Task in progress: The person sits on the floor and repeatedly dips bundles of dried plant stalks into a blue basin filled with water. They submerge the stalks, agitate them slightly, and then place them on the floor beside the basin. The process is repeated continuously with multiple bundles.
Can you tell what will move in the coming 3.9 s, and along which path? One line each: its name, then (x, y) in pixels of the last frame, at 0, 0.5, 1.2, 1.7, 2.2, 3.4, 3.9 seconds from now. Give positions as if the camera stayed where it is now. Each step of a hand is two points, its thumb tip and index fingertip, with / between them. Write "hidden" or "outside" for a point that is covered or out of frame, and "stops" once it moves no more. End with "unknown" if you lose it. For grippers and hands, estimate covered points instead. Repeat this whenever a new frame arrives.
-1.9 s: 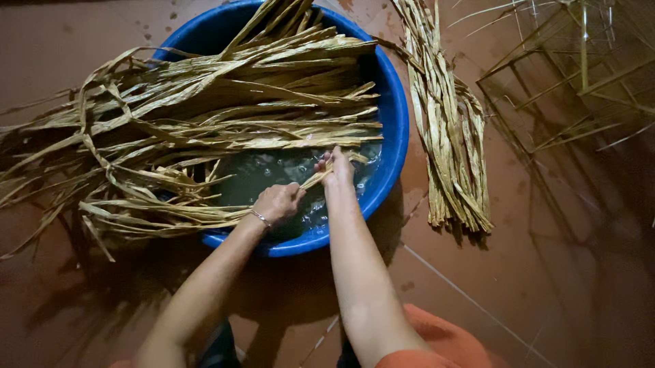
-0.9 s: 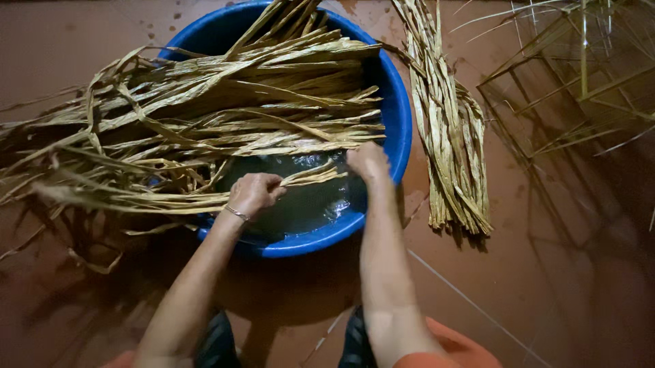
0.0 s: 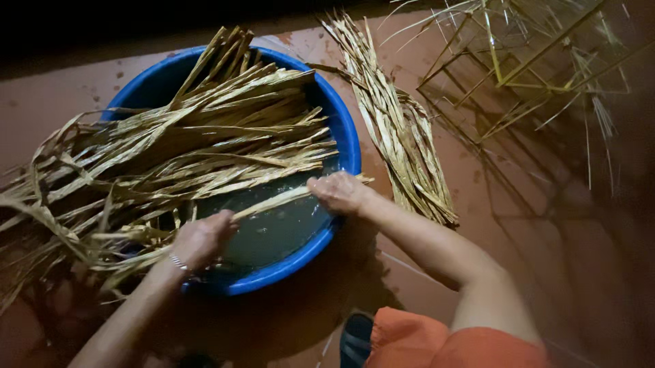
small bunch of dried stalks: (233, 218) (219, 153) (398, 33) (400, 126) (401, 134) hidden hidden
thin bunch of dried stalks: hidden hidden hidden hidden hidden (251, 162) (268, 185)
left hand: (222, 227)/(223, 220) (165, 199)/(172, 200) (328, 36)/(342, 17) (310, 199)/(312, 190) (290, 201)/(298, 191) (270, 191)/(270, 193) (268, 191)/(269, 196)
right hand: (322, 189)/(322, 185) (300, 177)/(286, 154) (423, 130)/(420, 127) (424, 176)/(427, 165) (417, 179)/(432, 158) (268, 171)/(269, 174) (269, 181)/(270, 183)

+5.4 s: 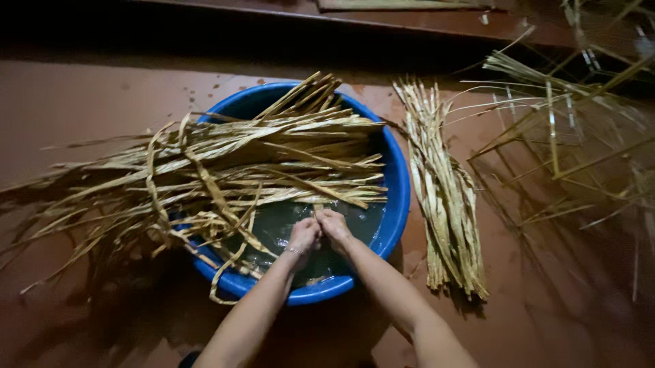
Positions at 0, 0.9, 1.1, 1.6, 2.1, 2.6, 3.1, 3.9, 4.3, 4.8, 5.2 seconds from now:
thin bunch of dried stalks: (318, 213) (343, 214) (351, 213) (341, 233) (298, 239) (299, 234) (292, 237) (329, 204) (325, 220) (322, 216) (315, 210)
left hand: (319, 225)/(321, 230) (343, 219)/(336, 224) (347, 226)/(339, 231) (327, 249)/(321, 253) (292, 248)/(290, 249) (300, 239)/(297, 239) (276, 235)/(272, 242) (320, 200)/(319, 196) (322, 228)/(321, 223) (324, 218)/(326, 226) (314, 216)/(318, 221)
right hand: (316, 214)/(314, 221) (355, 175)/(351, 178) (372, 169)/(369, 170) (411, 155)/(408, 157) (369, 162)/(371, 162) (306, 231)/(309, 228) (319, 236)/(313, 230) (338, 201)/(335, 206) (328, 204)/(330, 208) (326, 200)/(327, 201) (331, 197)/(328, 200)

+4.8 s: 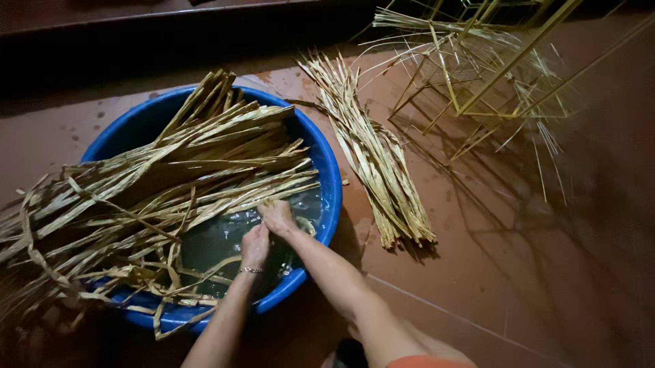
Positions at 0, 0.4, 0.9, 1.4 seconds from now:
thin bunch of dried stalks: (264, 221) (255, 218) (264, 211) (293, 211)
left hand: (266, 223)/(271, 230) (254, 225)/(260, 228) (266, 216)/(271, 226) (286, 223)/(279, 231)
right hand: (263, 204)/(266, 204) (267, 199)/(266, 203) (262, 206)/(261, 210) (310, 171)/(302, 174)

